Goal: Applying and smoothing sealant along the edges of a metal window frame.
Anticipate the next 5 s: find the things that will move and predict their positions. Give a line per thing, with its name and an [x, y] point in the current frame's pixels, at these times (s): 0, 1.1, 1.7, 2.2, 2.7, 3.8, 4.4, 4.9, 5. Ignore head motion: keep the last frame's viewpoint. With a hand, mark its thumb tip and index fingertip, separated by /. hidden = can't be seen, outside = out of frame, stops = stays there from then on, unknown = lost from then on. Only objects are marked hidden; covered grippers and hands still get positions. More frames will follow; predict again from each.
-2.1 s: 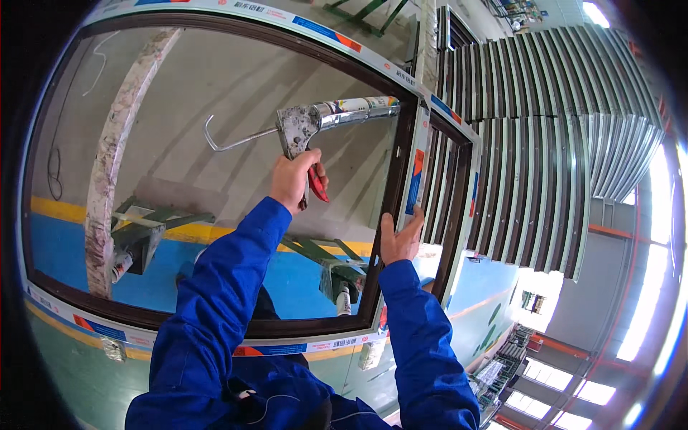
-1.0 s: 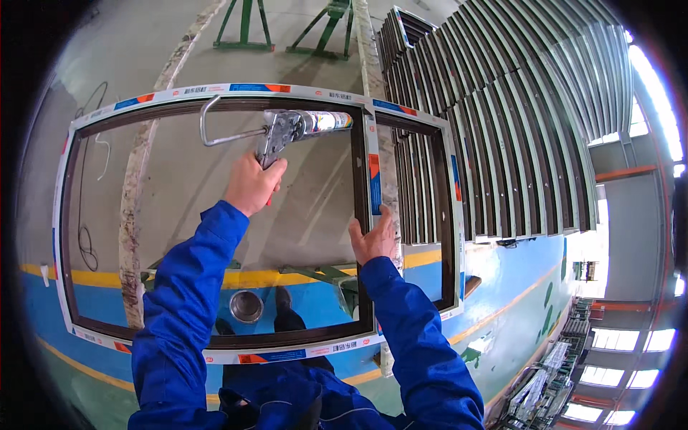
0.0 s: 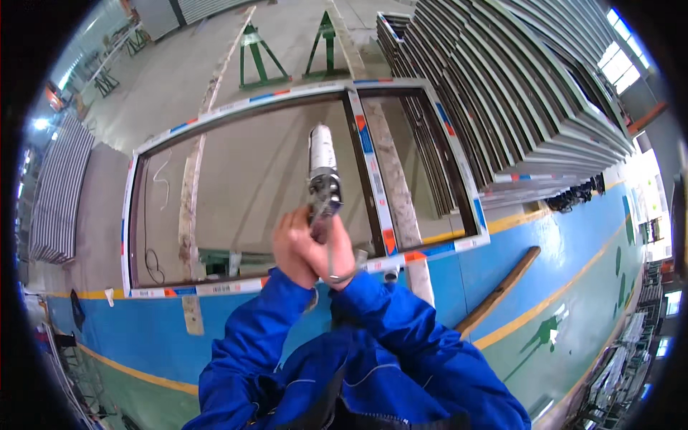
metal caulking gun with red trigger: [324, 185] [489, 303] [505, 220] [477, 186] [456, 187] stops
left hand: [321, 224]/[314, 208] [439, 318]/[451, 304] [471, 227]/[477, 225] [447, 198]/[456, 196] [425, 208]/[435, 206] stops
right hand: [299, 232]/[309, 208] [519, 328]/[492, 324] [537, 239]/[513, 235] [513, 189]/[495, 193] [488, 185]/[478, 194] [483, 189]/[479, 199] stops

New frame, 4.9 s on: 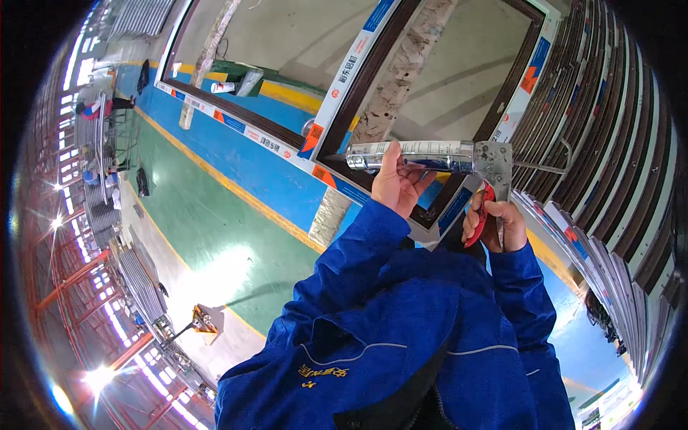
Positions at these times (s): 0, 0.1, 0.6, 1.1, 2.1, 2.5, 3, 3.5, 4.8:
metal caulking gun with red trigger: [457, 158] [457, 158] [454, 157] [455, 159] [425, 159] [412, 158] [409, 176] [362, 211] [254, 162]
left hand: [395, 143]/[410, 153] [396, 144]/[411, 154] [391, 143]/[410, 150] [392, 141]/[412, 150] [358, 147]/[395, 139] [351, 148]/[390, 139] [365, 160]/[416, 173] [394, 306]/[397, 264] [218, 206]/[245, 184]
right hand: [492, 202]/[478, 204] [492, 202]/[478, 205] [486, 203]/[473, 206] [487, 208]/[475, 210] [456, 236]/[451, 231] [435, 246]/[438, 241] [419, 313]/[421, 252] [377, 267]/[387, 239] [319, 172]/[309, 167]

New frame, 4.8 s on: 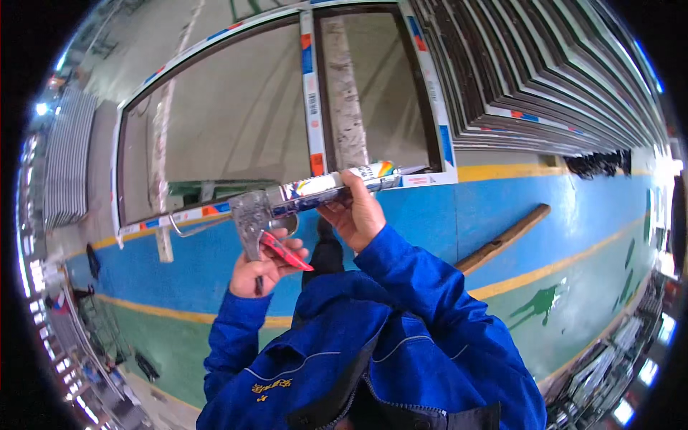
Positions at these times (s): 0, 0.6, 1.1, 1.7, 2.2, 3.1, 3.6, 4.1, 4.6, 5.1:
metal caulking gun with red trigger: [285, 199] [318, 137] [332, 135] [339, 129] [338, 130] [337, 130] [338, 128] [338, 127] [341, 123] [362, 121]
left hand: [269, 265]/[283, 231] [281, 157]/[302, 153] [300, 146]/[315, 147] [307, 138]/[318, 141] [311, 136]/[311, 148] [310, 136]/[307, 149] [312, 135]/[308, 148] [311, 133]/[307, 147] [313, 129]/[312, 143] [337, 149]/[335, 155]
right hand: [347, 171]/[333, 179] [376, 143]/[363, 145] [389, 143]/[376, 145] [396, 142]/[381, 144] [395, 142]/[381, 144] [390, 141]/[377, 144] [392, 142]/[378, 144] [392, 141]/[378, 142] [397, 139]/[380, 138] [420, 141]/[389, 136]

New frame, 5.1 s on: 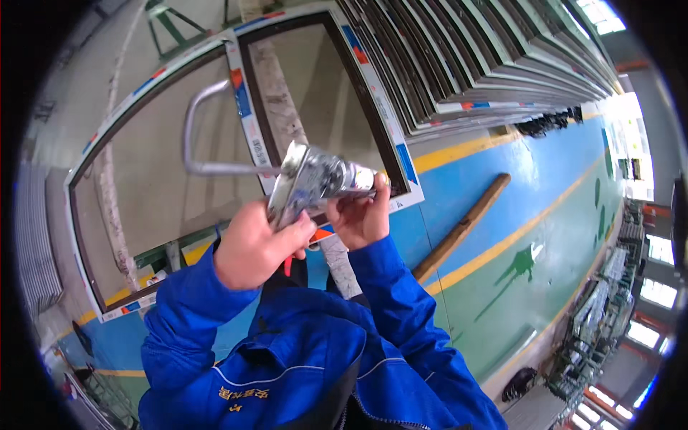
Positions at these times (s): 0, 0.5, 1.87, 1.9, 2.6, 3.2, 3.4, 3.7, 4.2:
metal caulking gun with red trigger: [320, 177] [199, 110] [264, 64] stops
left hand: [307, 229]/[305, 231] [205, 157]/[208, 133] [279, 82]/[277, 75] [278, 82]/[277, 75] [272, 72]/[278, 76] stops
right hand: [381, 176]/[349, 179] [410, 166]/[407, 168] [414, 173]/[415, 176] stops

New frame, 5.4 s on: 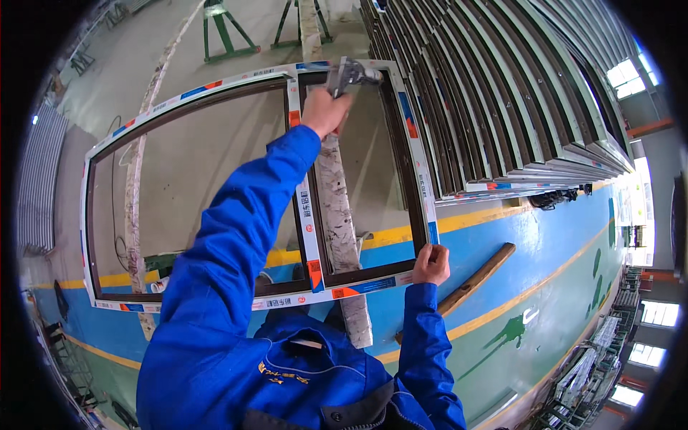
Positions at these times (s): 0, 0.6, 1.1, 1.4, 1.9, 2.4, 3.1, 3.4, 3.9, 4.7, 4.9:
metal caulking gun with red trigger: [349, 75] [403, 193] [424, 252] [435, 271] [437, 196] [385, 131] [375, 119] [379, 115] stops
left hand: [349, 95]/[345, 98] [385, 234]/[379, 221] [394, 268]/[387, 247] [417, 234]/[416, 236] [353, 220]/[338, 198] [294, 235]/[290, 212] [288, 238]/[289, 213] stops
right hand: [430, 245]/[432, 249] [381, 241]/[392, 218] [443, 292]/[430, 273] [458, 312]/[434, 290] [436, 240]/[428, 221] [380, 158]/[373, 149] [369, 140]/[365, 136] [374, 138]/[370, 136] stops

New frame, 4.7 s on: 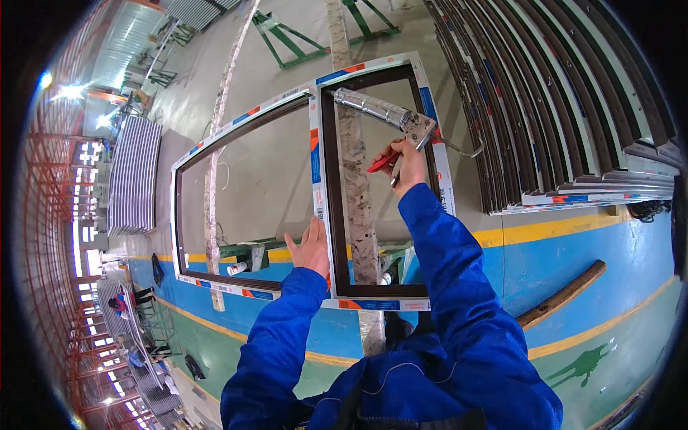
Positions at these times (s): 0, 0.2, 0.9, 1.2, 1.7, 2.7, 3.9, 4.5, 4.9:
metal caulking gun with red trigger: [400, 117] [400, 118] [399, 117] [401, 118] [398, 118] [350, 69] [512, 394] [444, 330] [424, 285]
left hand: [316, 244]/[318, 223] [316, 244]/[318, 222] [316, 244]/[318, 223] [317, 244]/[318, 222] [318, 243]/[319, 221] [330, 233]/[327, 217] [317, 353]/[310, 345] [336, 395]/[332, 389] [340, 404]/[337, 399]
right hand: [397, 145]/[392, 144] [397, 146]/[393, 145] [398, 144]/[393, 144] [400, 145]/[396, 146] [400, 146]/[394, 147] [371, 93]/[377, 101] [500, 424]/[506, 404] [447, 345]/[453, 338] [423, 300]/[428, 297]

